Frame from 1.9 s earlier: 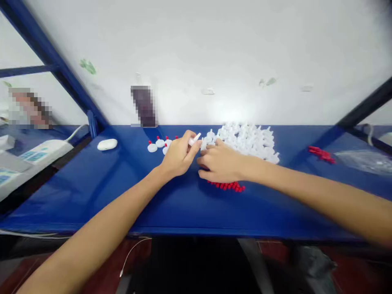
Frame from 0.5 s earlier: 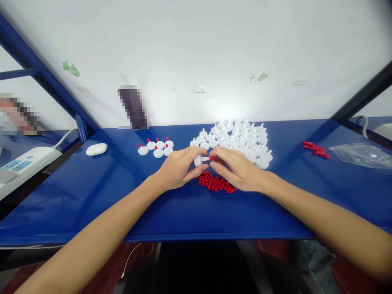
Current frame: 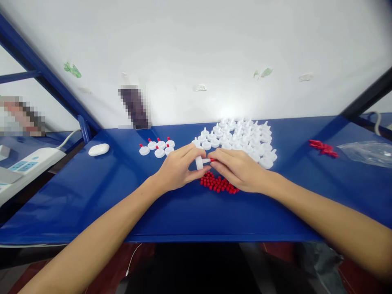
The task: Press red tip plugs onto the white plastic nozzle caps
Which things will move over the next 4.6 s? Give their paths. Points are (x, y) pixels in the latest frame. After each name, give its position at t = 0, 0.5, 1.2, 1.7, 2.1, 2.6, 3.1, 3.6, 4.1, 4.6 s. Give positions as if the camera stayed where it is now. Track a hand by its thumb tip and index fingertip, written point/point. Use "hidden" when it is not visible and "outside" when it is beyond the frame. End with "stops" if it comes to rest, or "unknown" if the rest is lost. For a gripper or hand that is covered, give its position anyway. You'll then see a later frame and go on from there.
white plastic nozzle cap: (201, 163) (198, 159) (201, 153) (203, 155) (203, 155) (203, 152) (208, 160) (213, 165) (216, 167) (215, 157)
red tip plug: (213, 160) (210, 159) (211, 156) (214, 154) (213, 154) (213, 156) (210, 173) (213, 176) (214, 178) (213, 167)
left hand: (207, 168)/(206, 159) (204, 162)/(205, 153) (205, 160)/(201, 158) (209, 166)/(206, 159) (208, 166)/(205, 161) (206, 162)/(205, 156) (208, 165)/(204, 165) (219, 194)/(218, 164) (219, 196)/(221, 163) (209, 171)/(222, 152)
right hand: (214, 164)/(209, 165) (211, 162)/(207, 162) (212, 162)/(209, 163) (215, 158)/(209, 157) (215, 158)/(211, 161) (213, 160)/(214, 165) (206, 177)/(210, 160) (208, 181)/(218, 166) (208, 183)/(221, 171) (212, 167)/(215, 157)

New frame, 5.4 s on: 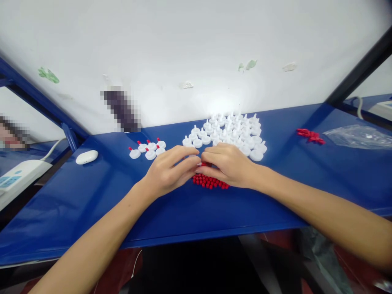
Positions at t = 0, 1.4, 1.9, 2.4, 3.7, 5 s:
white plastic nozzle cap: (199, 164) (183, 156) (172, 152) hidden (162, 148) (162, 148)
red tip plug: (203, 164) (183, 150) hidden hidden (160, 143) (160, 143)
white plastic nozzle cap: hidden hidden (200, 158) (199, 150) (186, 150) (189, 155)
left hand: (197, 167)/(200, 163) (185, 154)/(182, 152) (171, 142)/(167, 137) (185, 155)/(190, 154) (189, 156)/(191, 147) (193, 161)/(194, 154)
right hand: (196, 168)/(205, 169) (198, 163)/(187, 155) (202, 155)/(199, 157) (203, 149)/(203, 151) (206, 143)/(205, 152) (200, 169)/(201, 173)

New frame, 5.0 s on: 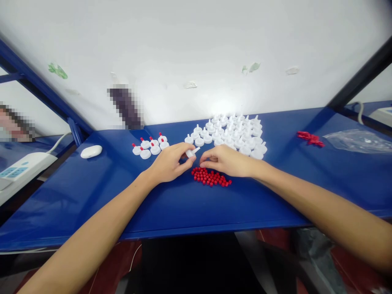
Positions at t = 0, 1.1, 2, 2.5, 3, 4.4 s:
white plastic nozzle cap: (191, 153) (191, 153) (194, 156) (191, 153) (191, 155) (192, 162)
red tip plug: hidden hidden (203, 148) (201, 147) (201, 149) (202, 157)
left hand: (194, 159)/(196, 152) (195, 159)/(195, 153) (196, 161)/(198, 155) (194, 158)/(195, 152) (194, 160)/(197, 154) (200, 167)/(195, 161)
right hand: (200, 166)/(202, 170) (205, 162)/(204, 166) (204, 146)/(203, 149) (202, 149)/(203, 152) (203, 148)/(203, 152) (203, 159)/(199, 161)

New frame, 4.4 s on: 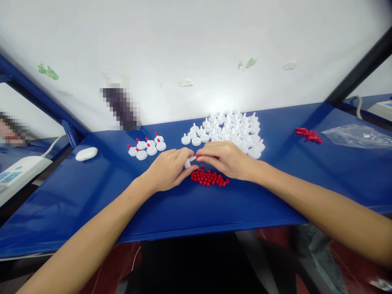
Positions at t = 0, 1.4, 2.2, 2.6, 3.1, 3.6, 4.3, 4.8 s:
white plastic nozzle cap: (189, 162) (185, 154) (186, 154) (177, 153) (181, 153) (169, 150) (164, 149) (161, 148)
red tip plug: (198, 157) (197, 154) (196, 153) (185, 150) (180, 148) (168, 145) (163, 143) (160, 142)
white plastic nozzle cap: (196, 141) (196, 141) (196, 141) (196, 141) (196, 141) (199, 148) (199, 150) (190, 153)
left hand: (197, 167)/(191, 161) (200, 158)/(192, 162) (196, 156)/(192, 159) (184, 155)/(184, 154) (183, 152)/(181, 151) (174, 143)/(170, 145) (186, 154)/(185, 156) (193, 161)/(195, 151)
right hand: (199, 158)/(196, 161) (198, 156)/(199, 163) (195, 154)/(205, 164) (202, 151)/(204, 157) (198, 149)/(195, 147) (199, 147)/(194, 139) (204, 149)/(204, 152) (198, 154)/(197, 154)

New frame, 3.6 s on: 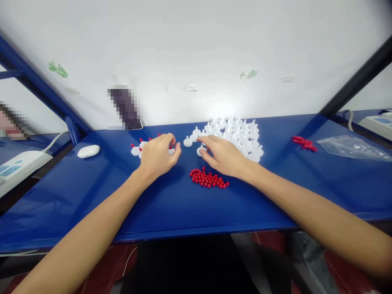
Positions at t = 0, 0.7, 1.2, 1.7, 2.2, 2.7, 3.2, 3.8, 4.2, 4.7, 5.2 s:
red tip plug: (172, 146) (167, 144) (164, 143) stops
white plastic nozzle cap: (201, 150) (202, 153) (193, 155) (188, 150) (186, 148) (191, 153) (189, 154) stops
left hand: (177, 145)/(173, 147) (187, 156)/(186, 158) (195, 162)/(197, 153) (191, 153)/(187, 152) (190, 151)/(186, 152) (194, 158)/(192, 155) (193, 159)/(191, 155) (193, 161)/(191, 153) (194, 161)/(193, 150) (194, 160)/(193, 152) (193, 158)/(181, 165)
right hand: (201, 150)/(196, 142) (206, 152)/(206, 155) (201, 156)/(199, 156) (207, 168)/(203, 170) (206, 156)/(202, 156) (209, 156)/(204, 156) (204, 156)/(198, 154) (201, 156)/(196, 155) (202, 154)/(198, 157) (202, 156)/(198, 159) (200, 160)/(196, 158)

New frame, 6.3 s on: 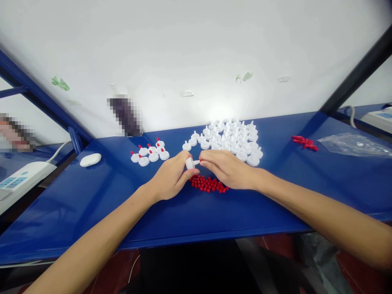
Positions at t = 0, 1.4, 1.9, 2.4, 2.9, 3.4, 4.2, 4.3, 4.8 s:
white plastic nozzle cap: (190, 163) (190, 163) (190, 159) (186, 163) (179, 160) hidden hidden hidden hidden
red tip plug: (201, 162) (199, 162) (196, 166) (193, 169) hidden hidden hidden hidden hidden
white plastic nozzle cap: (187, 146) (187, 146) (187, 146) (187, 146) (187, 146) (191, 152) (185, 158) stops
left hand: (197, 169)/(190, 170) (198, 165)/(192, 172) (196, 164)/(190, 160) (187, 166)/(193, 161) (182, 159)/(179, 158) (186, 160)/(191, 157) (189, 159)/(193, 149) stops
right hand: (201, 163)/(209, 171) (199, 163)/(208, 169) (197, 154)/(205, 166) (195, 159)/(196, 167) (192, 160)/(187, 162) (196, 158)/(190, 152) (194, 160)/(196, 158) (195, 168)/(200, 166) (197, 170)/(198, 170)

